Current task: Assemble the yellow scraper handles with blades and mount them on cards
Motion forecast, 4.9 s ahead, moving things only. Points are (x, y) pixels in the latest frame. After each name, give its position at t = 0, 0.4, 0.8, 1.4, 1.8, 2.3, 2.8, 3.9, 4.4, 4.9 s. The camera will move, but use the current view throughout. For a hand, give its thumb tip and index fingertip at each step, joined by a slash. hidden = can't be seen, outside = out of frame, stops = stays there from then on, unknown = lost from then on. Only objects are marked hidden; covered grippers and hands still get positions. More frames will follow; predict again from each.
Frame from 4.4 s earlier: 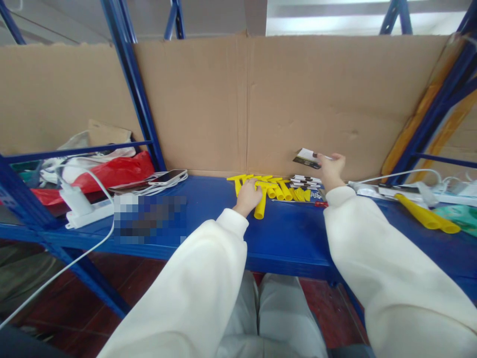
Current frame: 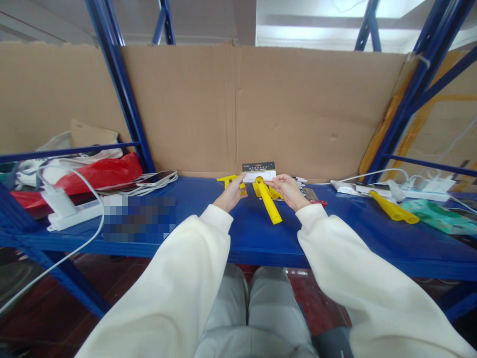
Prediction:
yellow scraper handle: (267, 200) (267, 200) (265, 200) (260, 200) (261, 202) (261, 202) (262, 204) (284, 199) (363, 196) (368, 198)
black and white packaging card: (259, 172) (261, 171) (259, 172) (259, 170) (259, 173) (259, 175) (260, 174) (275, 169) (362, 171) (363, 176)
left hand: (247, 171)/(247, 176) (263, 189)/(254, 185) (265, 202)/(260, 175) (265, 195)/(260, 174) (266, 197)/(259, 171) (267, 197)/(258, 171) (267, 200)/(262, 173) (260, 197)/(260, 171) (261, 199)/(262, 175) (262, 200)/(265, 177)
right hand: (267, 177)/(276, 178) (268, 176)/(277, 177) (267, 178)/(275, 177) (266, 178)/(275, 178) (270, 179)/(277, 179) (272, 177)/(279, 178) (256, 191)/(260, 183) (274, 187)/(269, 179) (349, 185)/(347, 180) unknown

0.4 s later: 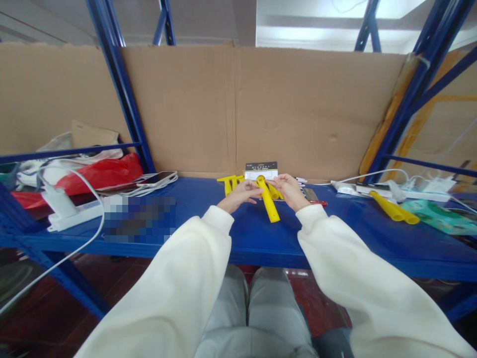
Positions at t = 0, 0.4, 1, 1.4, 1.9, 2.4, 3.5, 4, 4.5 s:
yellow scraper handle: (268, 200) (266, 200) (260, 200) (261, 202) (261, 202) (262, 204) (285, 199) (364, 196) (368, 198)
black and white packaging card: (262, 171) (259, 172) (259, 171) (260, 173) (259, 175) (261, 175) (275, 169) (362, 171) (363, 177)
left hand: (264, 189)/(254, 185) (265, 202)/(261, 175) (265, 195)/(260, 174) (266, 197)/(259, 171) (267, 198)/(258, 171) (267, 200)/(262, 173) (260, 198)/(261, 171) (261, 200)/(263, 175) (262, 201)/(265, 177)
right hand: (268, 176)/(278, 177) (267, 178)/(276, 178) (266, 178)/(275, 179) (270, 179)/(278, 179) (273, 178)/(279, 178) (257, 191)/(260, 184) (274, 187)/(269, 179) (350, 186)/(347, 180) unknown

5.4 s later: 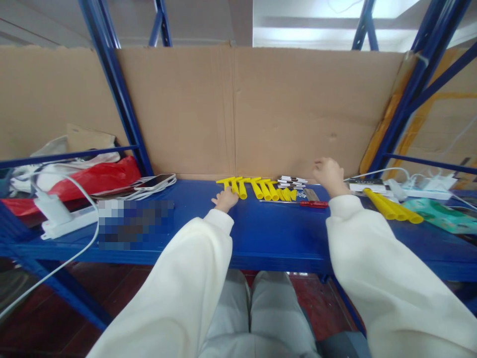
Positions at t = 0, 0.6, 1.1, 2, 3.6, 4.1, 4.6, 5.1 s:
yellow scraper handle: (226, 186) (227, 187) (230, 190) (237, 189) (246, 183) (252, 187) (255, 196) (255, 197)
metal scraper blade: hidden hidden hidden hidden hidden hidden (312, 191) (309, 175)
left hand: (235, 194)/(232, 189) (233, 195)/(231, 189) (239, 193)/(237, 188) (242, 196)/(234, 184) (251, 189)/(246, 179) (255, 189)/(253, 182) (257, 200)/(256, 193) (258, 202)/(257, 195)
right hand: (315, 168)/(312, 164) (308, 186)/(304, 185) (307, 186)/(302, 185) (305, 186)/(300, 185) (310, 192)/(317, 192) (308, 198)/(315, 193) (311, 194)/(317, 195) (309, 179)/(308, 182)

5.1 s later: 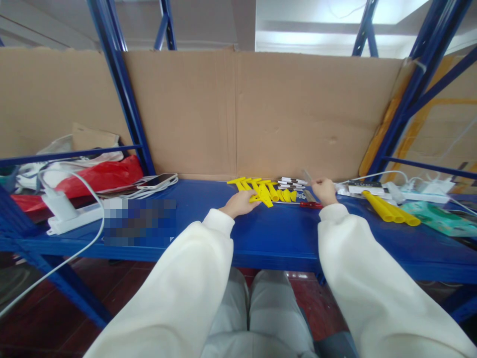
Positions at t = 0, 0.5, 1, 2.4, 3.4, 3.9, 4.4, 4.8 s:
metal scraper blade: (309, 177) (264, 190) (271, 191) (271, 194) (273, 197) (273, 197) (274, 199) (279, 203)
left hand: (258, 202)/(257, 196) (259, 200)/(257, 193) (259, 200)/(257, 195) (261, 202)/(264, 187) (262, 203)/(272, 194) (263, 203)/(272, 194) (264, 204)/(271, 196) (266, 204)/(276, 196)
right hand: (308, 181)/(308, 184) (271, 196)/(275, 198) (269, 200)/(274, 201) (271, 203)/(274, 205) (268, 203)/(274, 203) (268, 203)/(277, 206) (268, 193)/(275, 199) (268, 187)/(276, 194)

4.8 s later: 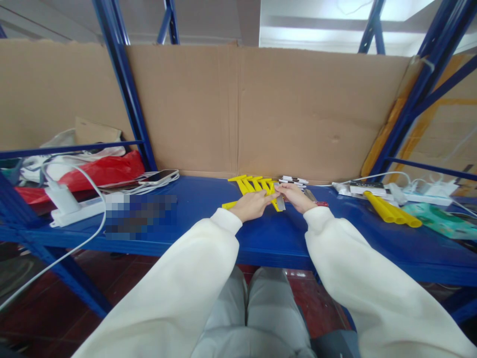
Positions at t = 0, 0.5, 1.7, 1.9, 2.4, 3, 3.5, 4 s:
metal scraper blade: (279, 201) (276, 197) (268, 192) (269, 193) (270, 196) stops
yellow plastic clamp plate: hidden hidden (293, 194) (293, 194) (293, 194) (292, 193) (298, 184) (292, 187)
left hand: (267, 202)/(277, 194) (262, 201)/(274, 196) (259, 197)/(265, 191) (259, 199)/(267, 192) stops
right hand: (269, 185)/(278, 193) (266, 186)/(275, 191) (294, 193)/(289, 192) (299, 193)/(297, 192) (292, 197)/(294, 193) (293, 198)/(293, 192) (301, 182)/(301, 184) (288, 182)/(287, 183)

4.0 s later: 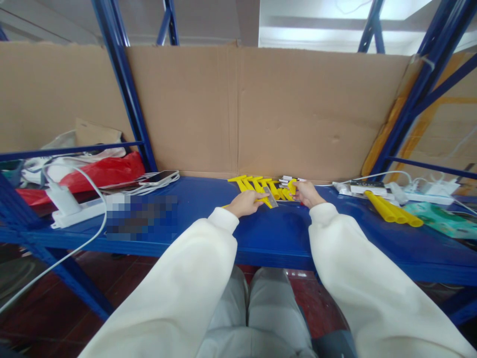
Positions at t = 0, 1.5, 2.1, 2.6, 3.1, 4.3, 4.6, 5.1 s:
metal scraper blade: (271, 198) (273, 196) (274, 195) (272, 194) (274, 195) (278, 201) (279, 204) (280, 205)
yellow plastic clamp plate: (292, 187) (269, 197) (270, 196) (268, 196) (270, 197) (273, 203) (275, 205) (275, 206)
left hand: (262, 202)/(269, 194) (261, 203)/(263, 180) (262, 201)/(267, 192) (261, 200)/(266, 192) (263, 201)/(268, 194) (265, 205)/(272, 202) stops
right hand: (288, 182)/(287, 183) (268, 194)/(271, 194) (274, 187)/(273, 184) (305, 197)/(302, 198) (302, 194)/(298, 196) (288, 189)/(287, 192) (273, 192)/(273, 194) (272, 192)/(272, 195)

